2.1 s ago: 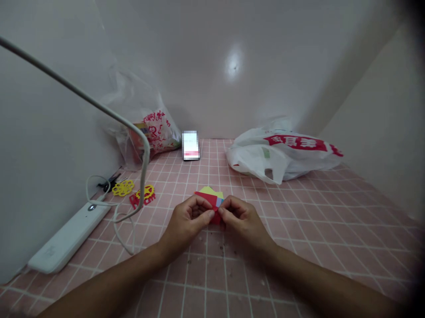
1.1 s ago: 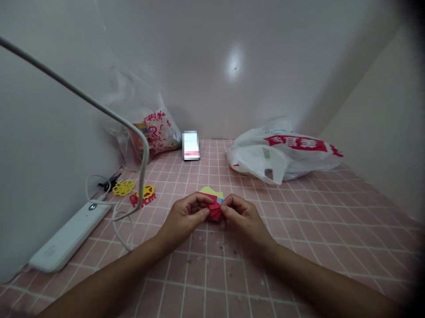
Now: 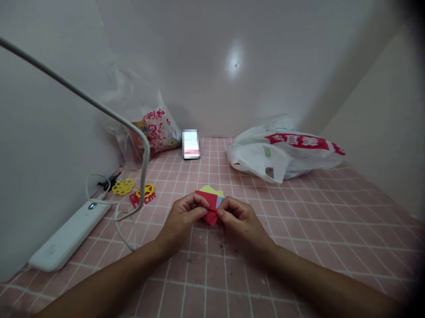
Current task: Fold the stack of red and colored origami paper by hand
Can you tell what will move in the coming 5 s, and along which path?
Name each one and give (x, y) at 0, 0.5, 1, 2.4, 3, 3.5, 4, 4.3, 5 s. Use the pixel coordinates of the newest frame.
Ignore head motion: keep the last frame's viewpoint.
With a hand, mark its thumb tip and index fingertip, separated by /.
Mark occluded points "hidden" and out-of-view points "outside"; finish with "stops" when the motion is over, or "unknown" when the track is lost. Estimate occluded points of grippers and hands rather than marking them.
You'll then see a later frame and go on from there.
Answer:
small folded red origami paper: (211, 217) (212, 217) (212, 216) (213, 215) (215, 209) (213, 206) (215, 210) stops
left hand: (209, 210)/(206, 208) (207, 211)/(207, 211) (213, 209)/(209, 208) (210, 206)/(206, 205) (216, 212)/(211, 207) (214, 210)/(212, 196) (214, 210)/(213, 206) (212, 207)/(211, 204) (212, 210)/(214, 207)
right hand: (216, 211)/(221, 218) (217, 210)/(222, 219) (216, 211)/(222, 219) (217, 207)/(221, 220) (221, 202)/(224, 215) (218, 203)/(223, 216) (219, 201)/(220, 216) (214, 210)/(217, 213) (216, 207)/(221, 216)

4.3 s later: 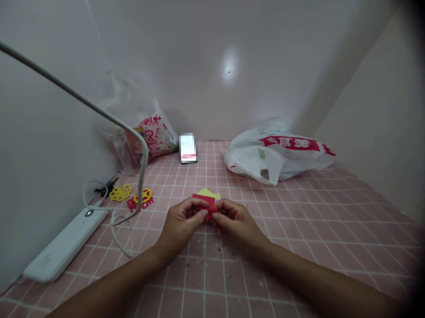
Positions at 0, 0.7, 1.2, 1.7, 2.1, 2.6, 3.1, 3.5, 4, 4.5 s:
left hand: (209, 211)/(208, 208) (209, 213)/(210, 210) (210, 212)/(207, 207) (209, 211)/(205, 210) (209, 211)/(206, 210) (209, 213)/(207, 211) (210, 212)/(209, 211) (209, 213)/(209, 215) (210, 214)/(209, 217) (210, 214)/(205, 215)

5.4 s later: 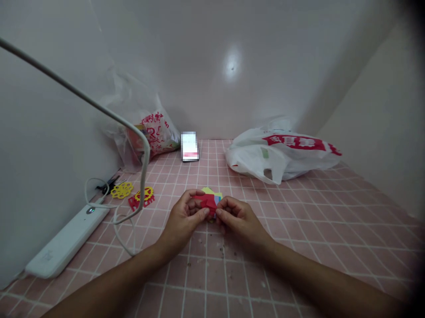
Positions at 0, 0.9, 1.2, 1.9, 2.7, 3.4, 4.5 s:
small folded red origami paper: (209, 208) (210, 212) (211, 212) (210, 215) (212, 207) (212, 212) (210, 216)
left hand: (211, 209)/(204, 195) (209, 205)/(206, 215) (209, 206)/(206, 217) (211, 206)/(208, 219) (208, 212)/(213, 199) (212, 211)/(209, 207) (208, 209)/(207, 207)
right hand: (214, 210)/(220, 216) (213, 210)/(220, 217) (214, 206)/(217, 219) (211, 211)/(219, 221) (218, 201)/(222, 213) (214, 211)/(219, 212) (219, 215)/(209, 214)

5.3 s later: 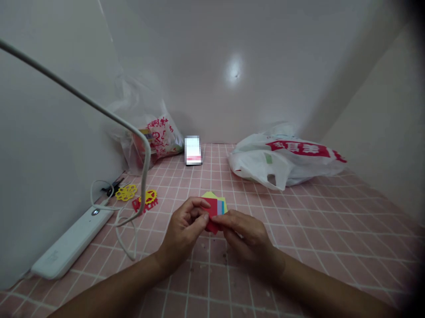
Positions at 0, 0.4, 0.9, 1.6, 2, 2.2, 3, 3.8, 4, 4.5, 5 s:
left hand: (211, 215)/(209, 210) (213, 215)/(210, 206) (212, 212)/(211, 209) (212, 214)/(211, 209) (211, 213)/(211, 209) (212, 213)/(211, 209) (213, 218)/(213, 210) (215, 219)/(208, 218) stops
right hand: (224, 227)/(211, 223) (223, 225)/(213, 220) (220, 216)/(219, 227) (220, 215)/(224, 229) (218, 218)/(224, 228) (219, 218)/(224, 228) (223, 225)/(220, 231) (218, 217)/(222, 227) (217, 217)/(223, 227) (217, 216)/(222, 229) (217, 215)/(219, 229)

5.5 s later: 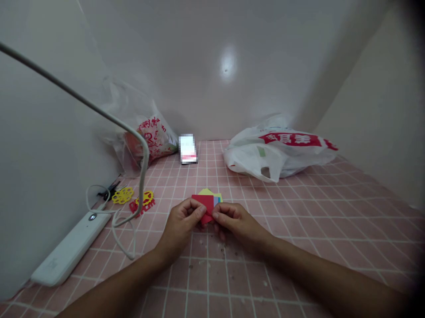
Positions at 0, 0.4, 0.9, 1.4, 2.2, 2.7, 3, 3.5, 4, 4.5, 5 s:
small folded red origami paper: (207, 218) (208, 218) (210, 215) (209, 212) (211, 210) (213, 209) (212, 209) (213, 211) (211, 214) (211, 218) (211, 218)
right hand: (210, 214)/(216, 224) (213, 215)/(218, 224) (213, 206)/(215, 217) (211, 213)/(213, 216) (210, 215)/(210, 218) (212, 213)/(213, 217) (212, 212)/(212, 216) (210, 215)/(214, 221) (213, 212)/(212, 208) (216, 216)/(211, 216) (217, 216)/(211, 218)

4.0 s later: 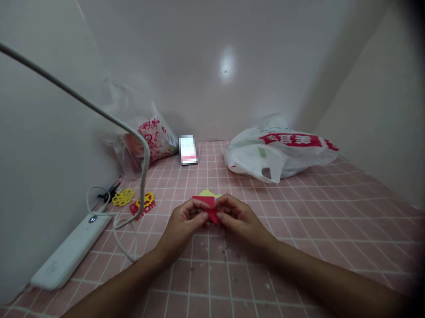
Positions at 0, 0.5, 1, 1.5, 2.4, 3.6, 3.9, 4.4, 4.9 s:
left hand: (211, 213)/(210, 210) (208, 215)/(207, 214) (208, 211)/(207, 214) (207, 214)/(206, 212) (208, 210)/(209, 214) (209, 213)/(207, 219) (210, 210)/(212, 211) (210, 210)/(211, 214) (210, 212)/(207, 218)
right hand: (214, 214)/(213, 210) (217, 217)/(212, 218) (218, 217)/(212, 220) (215, 212)/(215, 215) (217, 210)/(215, 217) (214, 216)/(216, 219) stops

